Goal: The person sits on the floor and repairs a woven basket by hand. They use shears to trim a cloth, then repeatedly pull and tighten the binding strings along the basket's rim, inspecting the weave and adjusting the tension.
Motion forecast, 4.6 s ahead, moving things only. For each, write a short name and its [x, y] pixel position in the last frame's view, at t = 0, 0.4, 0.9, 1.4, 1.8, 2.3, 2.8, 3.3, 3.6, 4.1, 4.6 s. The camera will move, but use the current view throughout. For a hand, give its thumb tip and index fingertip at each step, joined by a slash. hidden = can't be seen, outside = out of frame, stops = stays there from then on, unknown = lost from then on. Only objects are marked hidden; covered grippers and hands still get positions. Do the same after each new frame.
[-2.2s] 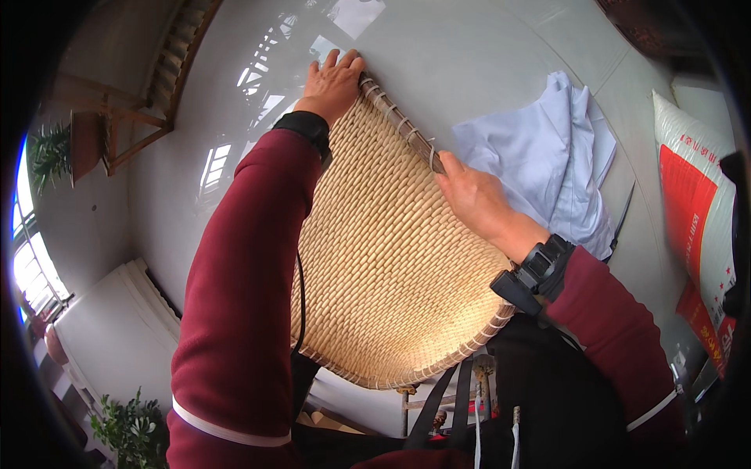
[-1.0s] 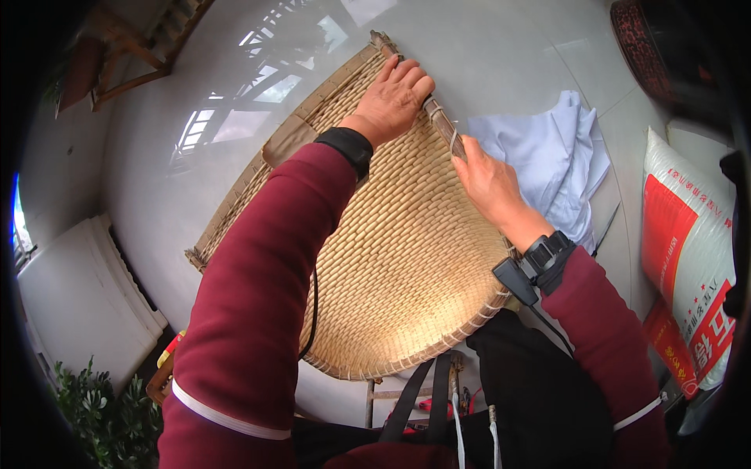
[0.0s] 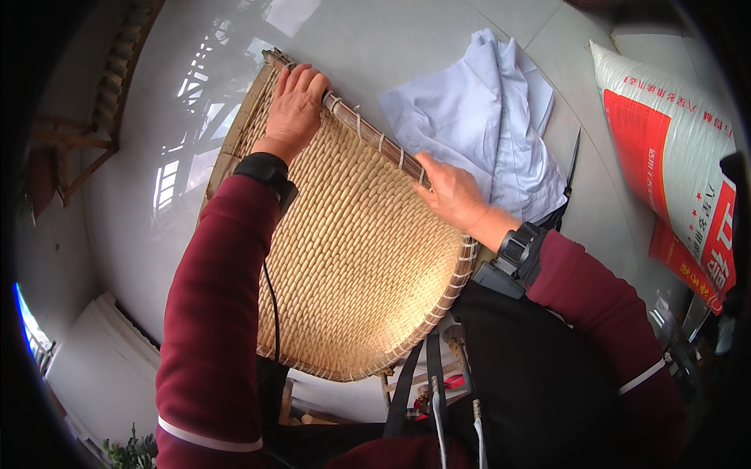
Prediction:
woven wicker winnowing basket: [343, 234] [341, 229] [344, 229] [349, 230] [371, 215] [385, 213] [385, 215] [370, 221] [343, 222] [298, 262] [304, 313]
pale blue shirt cloth: [481, 123] [481, 123] [481, 123] [494, 105] [513, 85] stops
left hand: [312, 93]/[323, 82] [308, 77]/[320, 65] [315, 83]/[323, 73] [317, 80]/[322, 70] [322, 71]/[328, 61] [325, 70]/[332, 59] [325, 67]/[336, 56] [318, 74]/[327, 58] [309, 83]/[324, 68] [146, 299]/[136, 272] [240, 373]/[239, 367]
right hand: [414, 184]/[415, 152] [413, 172]/[415, 135] [484, 151]/[476, 140] [516, 121]/[509, 108] [482, 207]/[474, 183] [491, 203]/[479, 179] [494, 191]/[481, 178] [464, 194]/[459, 155] [430, 185]/[427, 148] [432, 207]/[430, 168] [625, 311]/[619, 253]

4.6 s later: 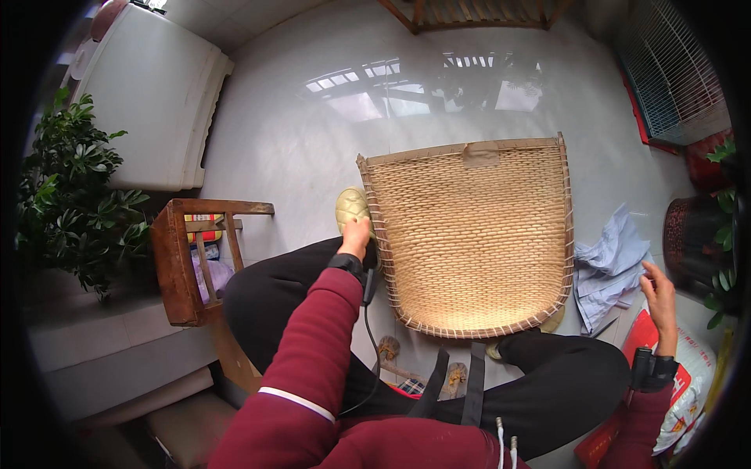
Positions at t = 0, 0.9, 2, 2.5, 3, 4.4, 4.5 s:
woven wicker winnowing basket: [469, 234] [450, 237] [413, 220] [396, 225] [391, 218] [399, 210] [396, 211]
left hand: [366, 217]/[358, 215] [379, 209]/[377, 210] [358, 163]/[363, 162] [353, 166]/[359, 162] [351, 172]/[358, 166] [345, 164]/[351, 161] [343, 165]/[350, 161]
right hand: [642, 279]/[644, 263] [525, 272]/[524, 251] [366, 187]/[374, 178] [359, 175]/[364, 169] [355, 174]/[361, 169] [353, 170]/[356, 164] [353, 170]/[356, 164]

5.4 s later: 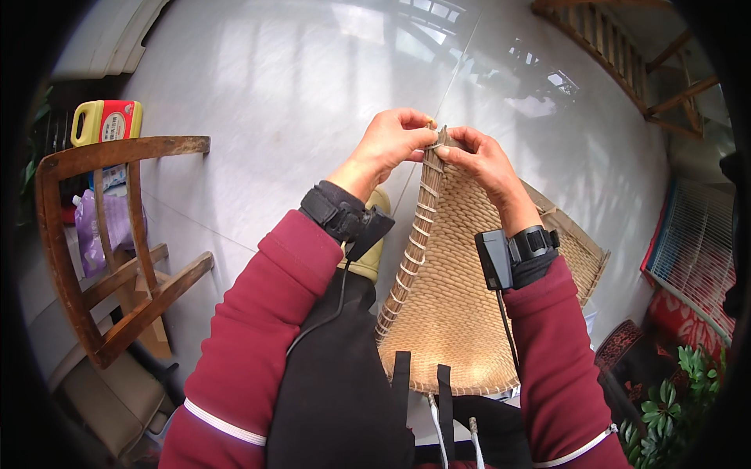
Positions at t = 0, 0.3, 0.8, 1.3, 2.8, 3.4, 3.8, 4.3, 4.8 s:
left hand: [433, 132]/[435, 126] [433, 128]/[428, 123] [443, 131]/[442, 125] [442, 128]/[440, 119] [432, 133]/[432, 125] [410, 138]/[403, 128] [414, 135]/[416, 130] [429, 129]/[434, 128] [442, 133]/[441, 118]
right hand: [440, 151]/[439, 141] [440, 145]/[440, 135] [446, 148]/[447, 136] [446, 144]/[445, 131] [444, 137]/[441, 136] [429, 141]/[429, 135] [427, 140]/[423, 139] [448, 126]/[442, 137] [446, 124]/[444, 133]

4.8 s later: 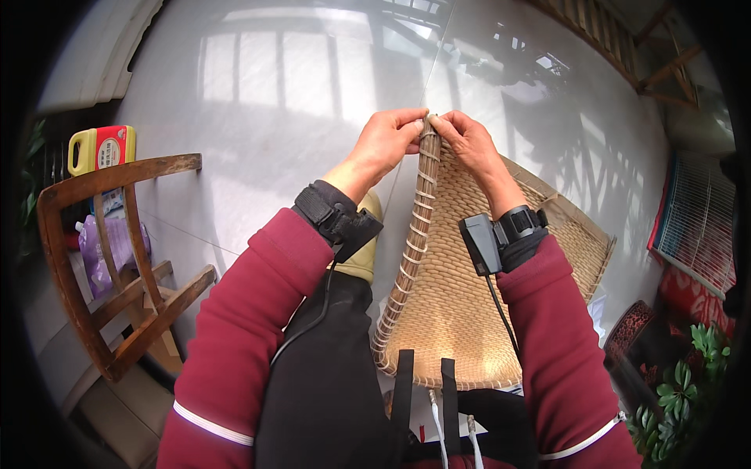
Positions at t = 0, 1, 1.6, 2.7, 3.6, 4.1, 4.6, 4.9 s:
woven wicker winnowing basket: [467, 276] [486, 280] [527, 303] [525, 283] [281, 246] [332, 285] [361, 303] [337, 305]
left hand: [425, 126]/[424, 111] [450, 153]/[429, 144] [477, 229]/[457, 220] [475, 130]/[464, 123] [282, 125]/[309, 116] [350, 232]/[382, 173] [389, 280]/[421, 222] [344, 280]/[372, 184]
right hand: [430, 117]/[430, 127] [462, 140]/[463, 127] [596, 319]/[601, 310] [582, 316]/[584, 306] [292, 215]/[335, 161] [353, 240]/[402, 198] [370, 318]/[430, 297] [331, 361]/[408, 349]

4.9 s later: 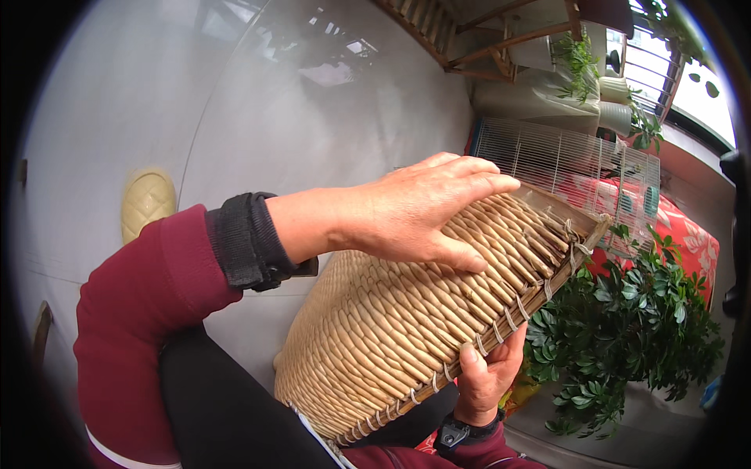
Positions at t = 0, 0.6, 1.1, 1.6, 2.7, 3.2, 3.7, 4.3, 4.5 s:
woven wicker winnowing basket: [411, 305] hidden outside outside outside outside outside outside outside
right hand: [463, 346]/[508, 290] [633, 465]/[663, 414] [653, 461]/[667, 442] [640, 429]/[648, 416] [636, 437]/[650, 420] [642, 444]/[649, 431] [655, 444]/[653, 441] [658, 437]/[655, 432] [665, 436]/[666, 423]

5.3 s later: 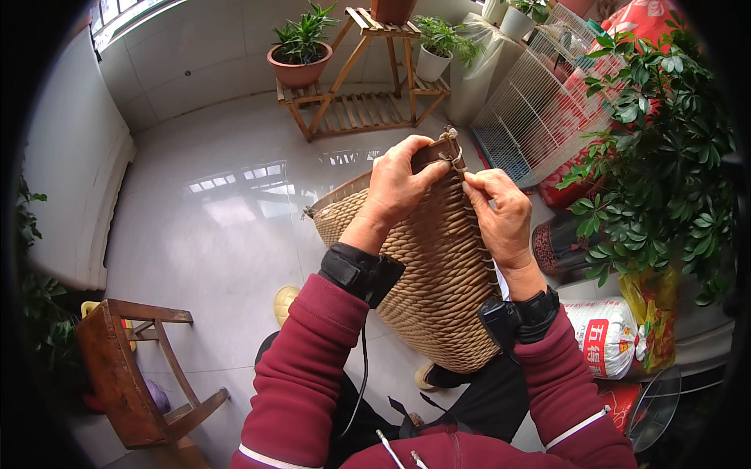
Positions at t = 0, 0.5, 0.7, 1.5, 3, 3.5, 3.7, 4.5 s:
woven wicker winnowing basket: [434, 260] [439, 261] [437, 256] [436, 243] [545, 226] [543, 217] [549, 218] [546, 209]
left hand: [443, 166]/[431, 147] [448, 168]/[437, 147] [444, 163]/[432, 143] [452, 159]/[440, 136] [512, 125]/[501, 102] [518, 125]/[508, 96] [524, 127]/[516, 101] [504, 215]/[509, 177]
right hand: [465, 186]/[468, 178] [470, 187]/[468, 176] [465, 194]/[467, 180] [470, 180]/[479, 179] [529, 133]/[525, 129] [531, 133]/[531, 129] [538, 142]/[534, 134] [535, 251]/[533, 216]

